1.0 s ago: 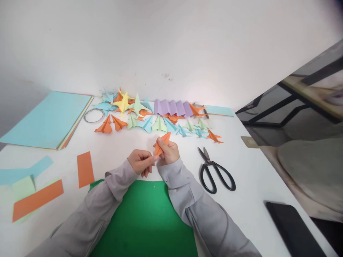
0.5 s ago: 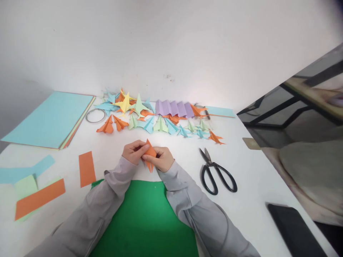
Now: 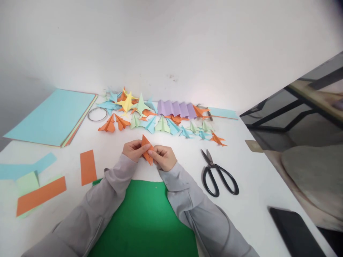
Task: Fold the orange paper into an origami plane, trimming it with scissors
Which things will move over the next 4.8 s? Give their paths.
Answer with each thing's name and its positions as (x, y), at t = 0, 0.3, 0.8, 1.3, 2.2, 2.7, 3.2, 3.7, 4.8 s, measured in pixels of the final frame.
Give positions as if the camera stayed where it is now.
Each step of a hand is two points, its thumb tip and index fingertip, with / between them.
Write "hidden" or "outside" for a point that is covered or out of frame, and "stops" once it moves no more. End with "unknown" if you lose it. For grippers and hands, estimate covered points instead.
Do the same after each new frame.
orange origami paper plane: (147, 150) (145, 150) (143, 152) (148, 143) (144, 147) (144, 145) (145, 146) (145, 147) (149, 148)
left hand: (152, 144)/(149, 146) (150, 143)/(148, 146) (150, 145)/(146, 144) (147, 140)/(145, 141) (143, 138)/(142, 144) (144, 139)/(145, 142) (145, 140)/(145, 141) (148, 139)/(147, 143) (152, 144)/(151, 144)
right hand: (148, 149)/(155, 160) (147, 150)/(151, 157) (145, 153)/(150, 159) (148, 149)/(151, 157) (145, 152)/(151, 159) (147, 151)/(152, 156) (155, 144)/(152, 151) (153, 149)/(149, 147) (152, 146)/(154, 148)

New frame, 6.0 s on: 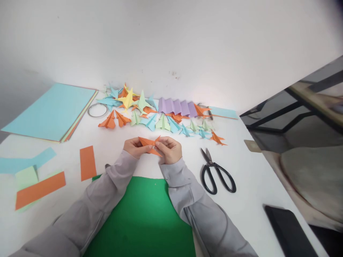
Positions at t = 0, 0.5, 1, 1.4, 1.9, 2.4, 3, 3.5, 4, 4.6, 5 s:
left hand: (155, 145)/(152, 143) (154, 145)/(151, 142) (155, 145)/(151, 142) (154, 144)/(150, 141) (154, 144)/(150, 141) (154, 143)/(150, 141) (149, 137)/(149, 139) (152, 141)/(149, 140) (152, 141)/(149, 139) (155, 145)/(150, 141) (155, 149)/(152, 144)
right hand: (155, 142)/(157, 141) (154, 142)/(158, 141) (153, 143)/(156, 143) (153, 142)/(155, 146) (152, 142)/(155, 149) (152, 142)/(155, 148) (154, 141)/(156, 147) (153, 141)/(155, 146) (153, 142)/(154, 145) (156, 148)/(157, 147) (156, 150)/(156, 149)

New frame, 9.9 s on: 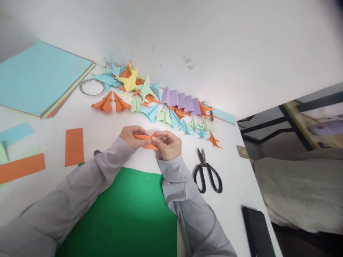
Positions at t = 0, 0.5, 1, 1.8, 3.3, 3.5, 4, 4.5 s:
orange origami paper plane: (148, 141) (148, 140) (148, 141) (146, 143) (147, 133) (149, 131) (152, 134) (156, 134)
left hand: (152, 141)/(148, 137) (152, 140)/(147, 136) (152, 141)/(146, 136) (151, 146)/(146, 138) (149, 129)/(142, 122) (149, 129)/(143, 125) (149, 130)/(149, 126) (148, 135)/(154, 134)
right hand: (151, 137)/(155, 136) (152, 136)/(155, 132) (151, 135)/(154, 145) (146, 139)/(150, 147) (152, 133)/(148, 141) (152, 133)/(147, 140) (151, 132)/(152, 135) (156, 130)/(156, 134)

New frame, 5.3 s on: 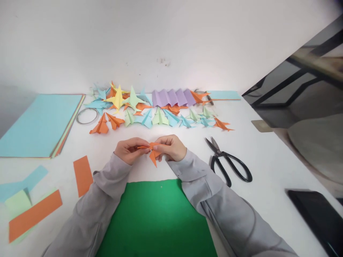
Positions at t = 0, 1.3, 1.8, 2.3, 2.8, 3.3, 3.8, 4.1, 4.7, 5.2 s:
left hand: (151, 150)/(151, 146) (150, 144)/(145, 147) (149, 144)/(145, 147) (149, 144)/(144, 147) (148, 144)/(145, 146) (151, 143)/(144, 145) (151, 144)/(145, 142) (150, 141)/(146, 144) (151, 142)/(146, 151) (151, 140)/(146, 150)
right hand: (152, 147)/(152, 150) (147, 153)/(150, 153) (148, 153)/(149, 153) (148, 152)/(149, 153) (146, 152)/(148, 153) (145, 153)/(149, 153) (145, 153)/(150, 153) (145, 153)/(150, 154) (146, 153)/(150, 153) (149, 147)/(150, 153)

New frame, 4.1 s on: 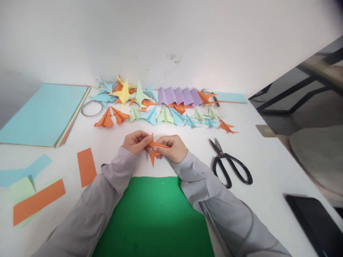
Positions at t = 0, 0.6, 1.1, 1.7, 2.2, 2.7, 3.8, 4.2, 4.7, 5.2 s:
orange origami paper plane: (154, 148) (155, 148) (156, 148) (161, 138) (162, 136) (163, 138) (162, 138) (162, 139) (158, 135) (154, 130)
left hand: (156, 137)/(151, 140) (157, 139)/(151, 147) (157, 136)/(151, 146) (156, 138)/(152, 144) (161, 143)/(156, 146) (159, 147)/(156, 152) (163, 149)/(160, 153) (162, 150)/(160, 154) (159, 143)/(155, 148) (157, 139)/(153, 142)
right hand: (150, 149)/(154, 150) (151, 148)/(154, 149) (155, 142)/(154, 149) (165, 131)/(163, 136) (155, 137)/(158, 146) (155, 139)/(159, 150) (154, 139)/(158, 148) (153, 142)/(157, 150) (168, 129)/(160, 145) (163, 130)/(159, 140)

